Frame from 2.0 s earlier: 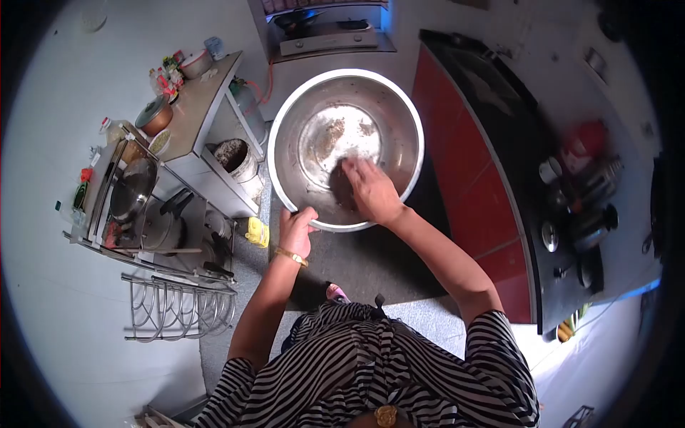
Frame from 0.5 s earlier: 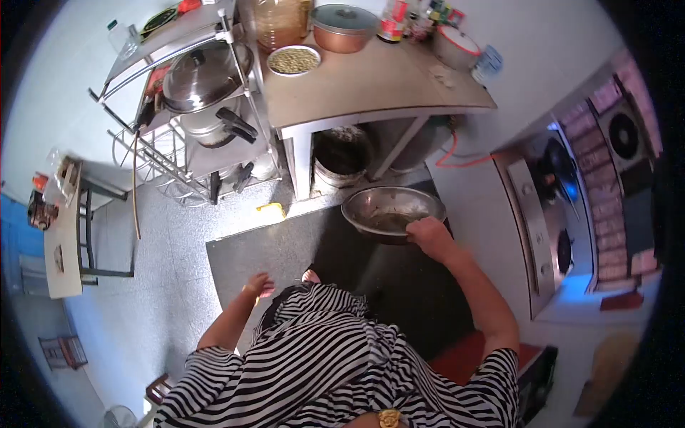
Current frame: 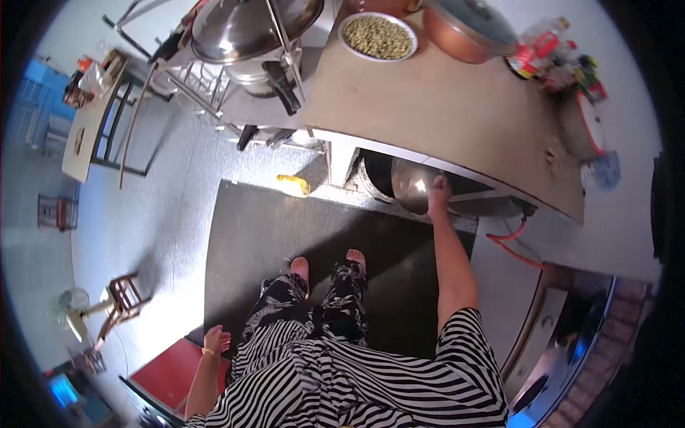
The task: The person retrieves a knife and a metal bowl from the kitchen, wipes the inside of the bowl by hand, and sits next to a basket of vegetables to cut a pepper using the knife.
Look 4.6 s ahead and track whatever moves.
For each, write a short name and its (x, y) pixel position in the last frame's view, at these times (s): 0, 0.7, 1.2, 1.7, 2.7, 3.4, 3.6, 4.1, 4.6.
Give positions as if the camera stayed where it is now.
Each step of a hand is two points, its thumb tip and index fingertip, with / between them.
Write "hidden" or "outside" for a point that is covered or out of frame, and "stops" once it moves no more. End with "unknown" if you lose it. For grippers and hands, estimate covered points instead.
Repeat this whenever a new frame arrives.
small steel bowl: (415, 184) (406, 189) (337, 232) (136, 353) (71, 293) (50, 235) (47, 231) (50, 236) (43, 185)
left hand: (221, 331)/(222, 325) (277, 356)/(276, 352) (254, 344)/(258, 339) (151, 373)/(157, 363) (81, 315)/(80, 313) (53, 250)/(55, 246) (49, 242)/(51, 238) (51, 241)/(52, 239) (43, 195)/(45, 191)
right hand: (439, 178)/(435, 179) (430, 191)/(421, 187) (383, 217)/(373, 220) (148, 375)/(143, 364) (58, 287)/(55, 287) (48, 222)/(46, 220) (44, 207)/(43, 205) (45, 192)/(44, 190) (49, 172)/(49, 171)

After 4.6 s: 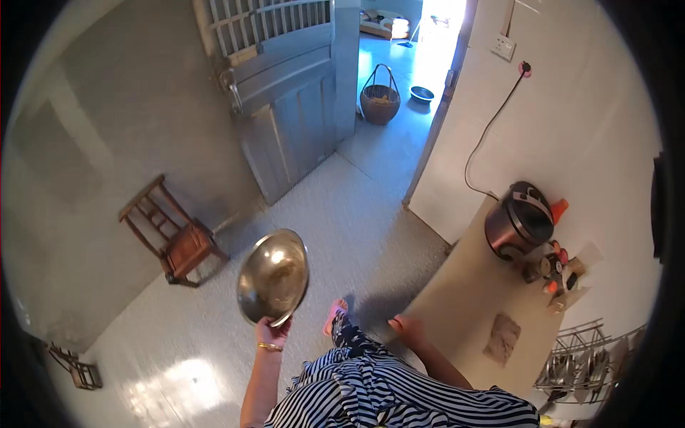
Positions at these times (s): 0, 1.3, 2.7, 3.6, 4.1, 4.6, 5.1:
small steel bowl: (273, 278) (360, 104) (435, 101) (437, 81) (450, 80) (451, 79) (457, 77)
left hand: (270, 318)/(281, 311) (340, 108)/(340, 109) (407, 70)/(407, 71) (396, 65)/(392, 68) (393, 67)/(393, 67) (402, 63)/(402, 63) (406, 65)/(405, 66)
right hand: (392, 326)/(397, 326) (373, 113)/(370, 120) (440, 106)/(439, 107) (447, 85)/(445, 86) (453, 82)/(452, 83) (456, 81)/(455, 82) (464, 78)/(463, 80)

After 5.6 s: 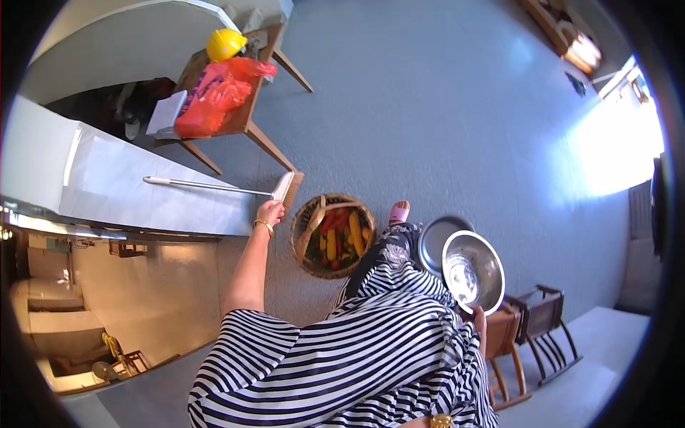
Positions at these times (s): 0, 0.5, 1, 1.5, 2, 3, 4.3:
small steel bowl: (473, 273) (479, 219) (471, 117) (464, 80) (432, 79) (446, 211) (536, 222)
cleaver with green handle: (257, 43) (257, 43) (257, 43) (257, 43) (260, 40) (429, 67) (512, 96)
left hand: (282, 201)/(282, 202) (308, 126)/(309, 128) (297, 58)/(295, 60) (280, 46)/(276, 47) (259, 52)/(253, 51) (426, 65)/(426, 67) (516, 107)/(515, 105)
right hand: (472, 308)/(467, 304) (478, 239)/(484, 237) (475, 146)/(477, 145) (476, 103)/(470, 103) (439, 104)/(431, 100) (416, 214)/(414, 214) (530, 240)/(526, 239)

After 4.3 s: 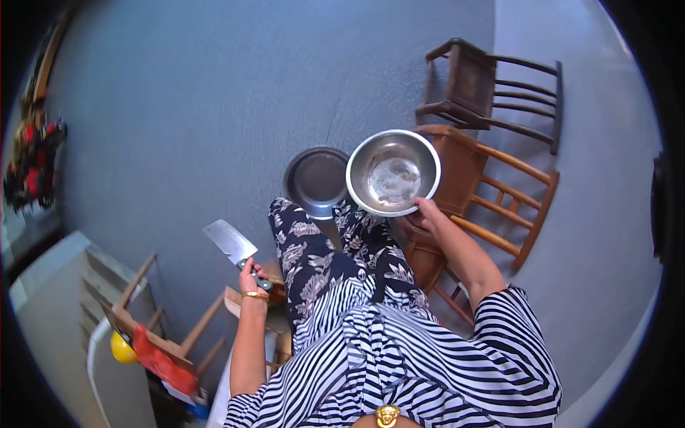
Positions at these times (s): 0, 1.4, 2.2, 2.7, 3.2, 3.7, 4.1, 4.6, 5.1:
small steel bowl: (393, 172) (304, 174) (310, 171) stops
cleaver with green handle: (234, 246) (247, 228) (241, 244) (273, 306) (282, 325) (280, 322) (288, 324) (288, 335) (285, 334)
left hand: (258, 255)/(259, 262) (258, 226)/(261, 228) (260, 248)/(261, 248) (304, 312)/(305, 311) (316, 327)/(316, 326) (315, 326)/(315, 325) (321, 328)/(319, 328) (319, 337)/(318, 336) (324, 337)/(324, 335)
right hand: (421, 198)/(417, 198) (326, 160)/(325, 159) (330, 201)/(326, 196) (361, 251)/(362, 250) (400, 290)/(398, 285) (341, 307)/(336, 302) (339, 307)/(338, 303) (335, 322)/(337, 319) (350, 333)/(348, 330)

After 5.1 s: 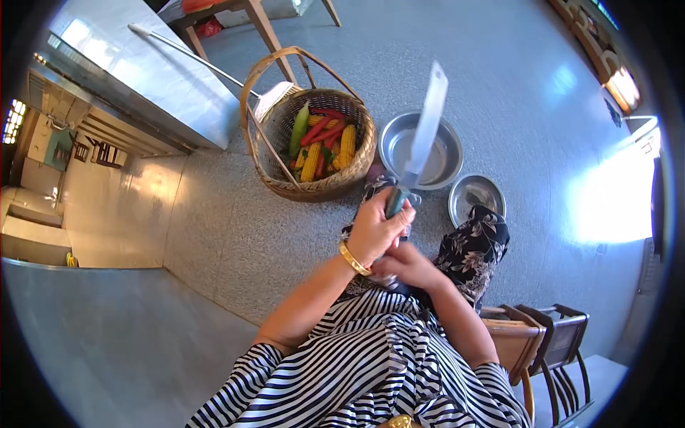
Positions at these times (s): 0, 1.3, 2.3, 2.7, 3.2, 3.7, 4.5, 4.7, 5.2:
cleaver with green handle: (424, 131) (521, 142) (478, 112) (467, 114) (457, 115) (476, 155) (415, 217) (411, 226) (402, 226)
long red pepper: (315, 132) (315, 132) (318, 130) (319, 129) (323, 131) (398, 157) (426, 192) (429, 207) (407, 231)
large steel basin: (421, 151) (423, 149) (417, 185) stops
left hand: (413, 210)/(408, 210) (420, 187)/(420, 183) (371, 121)/(373, 124) (315, 132)/(314, 126) (332, 127)/(328, 126) (392, 130)/(407, 138) (443, 189)/(442, 183) (444, 201)/(445, 191) (426, 203)/(431, 200)
right hand: (380, 265)/(375, 262) (513, 142)/(512, 145) (478, 135)/(477, 138) (468, 136)/(469, 141) (460, 140)/(461, 146) (470, 175)/(474, 161) (450, 232)/(456, 199) (446, 244)/(454, 210) (439, 240)/(446, 213)

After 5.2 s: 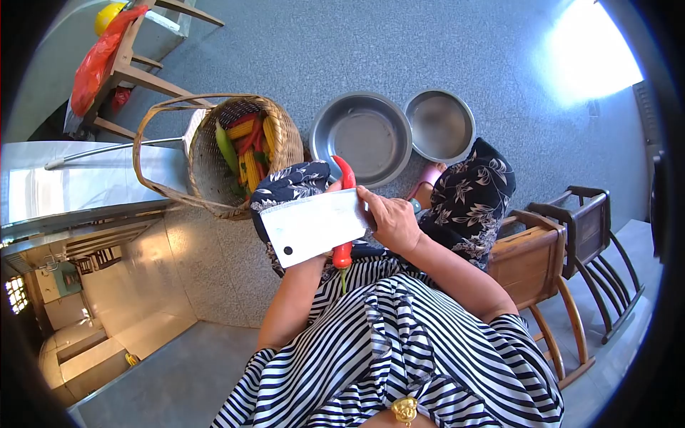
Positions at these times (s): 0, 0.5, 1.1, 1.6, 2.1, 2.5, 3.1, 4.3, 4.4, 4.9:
cleaver with green handle: (321, 225) (335, 189) (366, 160) (338, 198) (371, 153) (334, 191) (367, 150) (330, 196) (328, 199) (325, 192)
long red pepper: (345, 214) (345, 214) (343, 203) (344, 214) (342, 205) (343, 210) (346, 205) (346, 202) (346, 202) (342, 198)
left hand: (333, 191)/(345, 177) (352, 194)/(357, 186) (352, 182)/(357, 167) (348, 181)/(361, 184) (357, 186)/(357, 168) (348, 172)/(361, 183) (359, 182)/(363, 179) (344, 177)/(356, 181) (341, 178)/(354, 180) (343, 173)/(351, 169)
right hand: (373, 216)/(363, 187) (385, 198)/(378, 176) (397, 177)/(396, 174) (378, 197)/(374, 178) (399, 174)/(398, 170) (376, 203)/(370, 183) (390, 175)/(390, 171) (372, 204)/(366, 185) (372, 203)/(365, 184) (371, 194)/(364, 179)

